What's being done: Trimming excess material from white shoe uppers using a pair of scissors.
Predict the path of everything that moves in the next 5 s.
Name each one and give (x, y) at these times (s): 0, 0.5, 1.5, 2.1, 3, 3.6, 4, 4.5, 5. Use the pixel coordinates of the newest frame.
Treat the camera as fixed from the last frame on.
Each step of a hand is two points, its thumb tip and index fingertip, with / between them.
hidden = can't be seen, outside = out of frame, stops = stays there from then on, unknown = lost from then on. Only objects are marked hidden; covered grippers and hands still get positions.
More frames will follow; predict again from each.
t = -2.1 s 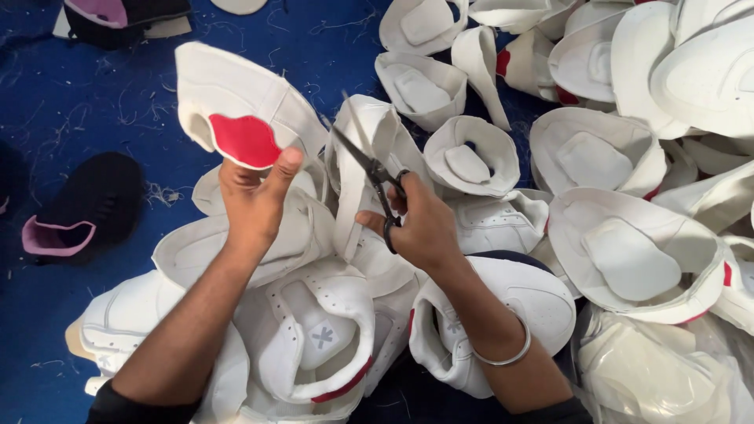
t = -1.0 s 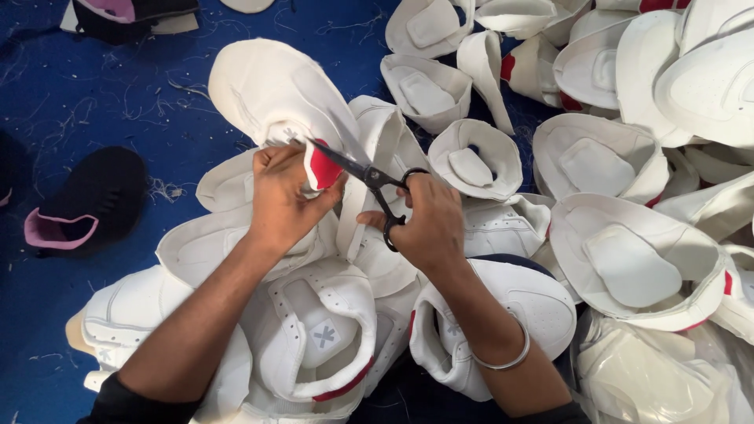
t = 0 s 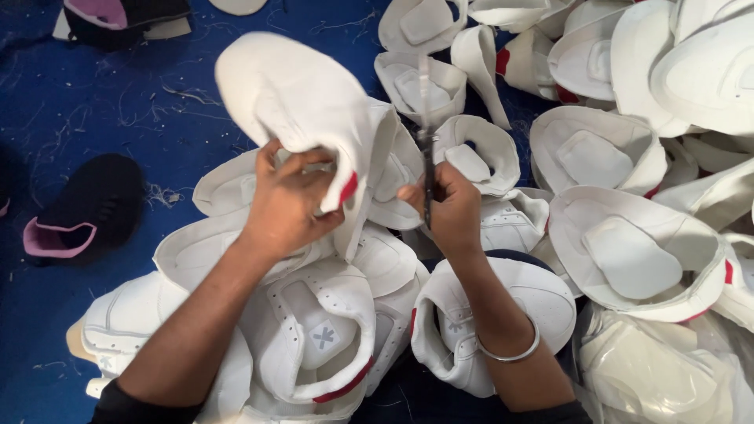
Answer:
black-handled scissors: (426, 147) (552, 131) (720, 197) (458, 172) (401, 181) (441, 142) (434, 159) (377, 174) (381, 168)
white shoe upper with red heel tab: (295, 108) (449, 135) (734, 88) hidden hidden hidden hidden hidden hidden
white shoe upper with cream lining: (384, 171) (384, 171) (400, 168) (304, 84) (284, 90) (291, 92) (358, 118) (248, 100) (250, 101)
left hand: (336, 208)/(344, 185) (355, 218)/(363, 223) (379, 230)/(338, 170) (249, 150)/(262, 117) (241, 149)/(251, 119) (260, 153)/(267, 123) (326, 190)/(333, 159) (284, 143)/(267, 120) (300, 154)/(279, 123)
right hand: (394, 192)/(422, 194) (547, 164)/(481, 132) outside/(740, 183) (444, 188)/(456, 183) (422, 229)/(446, 204) (426, 193)/(451, 195) (388, 201)/(399, 166) (375, 217)/(411, 206) (377, 213)/(416, 208)

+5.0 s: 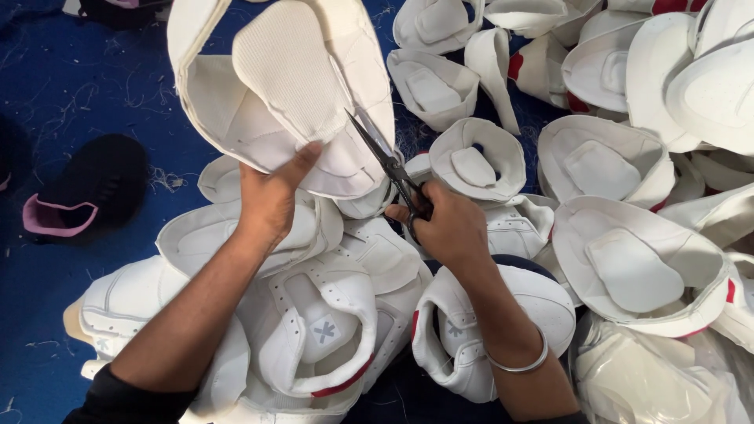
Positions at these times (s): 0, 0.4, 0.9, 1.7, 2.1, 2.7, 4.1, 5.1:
black-handled scissors: (394, 167) (396, 166) (392, 167) (380, 182) (379, 180) (379, 186) (384, 185) (454, 168)
white shoe upper with cream lining: (285, 92) (284, 92) (292, 93) (301, 96) (302, 96) (305, 100) (315, 100) (352, 110)
left hand: (315, 149)/(295, 117) (315, 149)/(299, 124) (319, 151)/(297, 125) (320, 148)/(312, 127) (320, 148)/(309, 125) (317, 148)/(308, 129) (332, 170)/(317, 136) (352, 192)/(323, 124)
right hand: (388, 212)/(426, 209) (413, 209)/(430, 198) (423, 212)/(432, 198) (375, 224)/(425, 218) (396, 214)/(425, 217) (373, 226)/(422, 214) (375, 229)/(421, 216) (418, 228)/(425, 194)

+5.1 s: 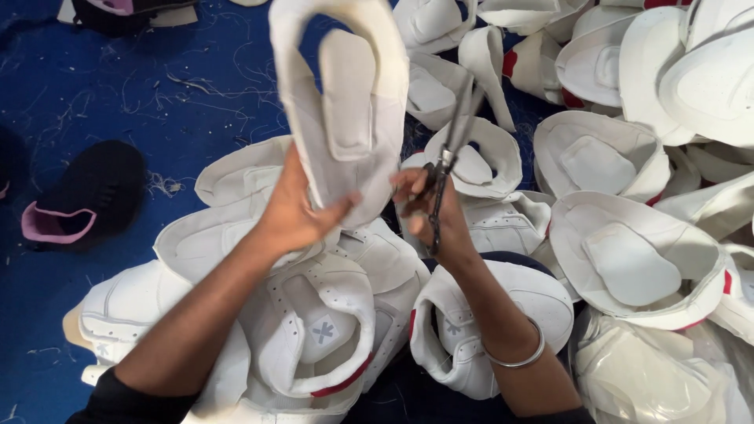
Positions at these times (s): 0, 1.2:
black-handled scissors: (445, 163) (392, 161)
white shoe upper with cream lining: (342, 106) (273, 83)
left hand: (344, 189)/(313, 121) (309, 157)/(301, 117)
right hand: (410, 223)/(417, 189) (384, 201)/(418, 195)

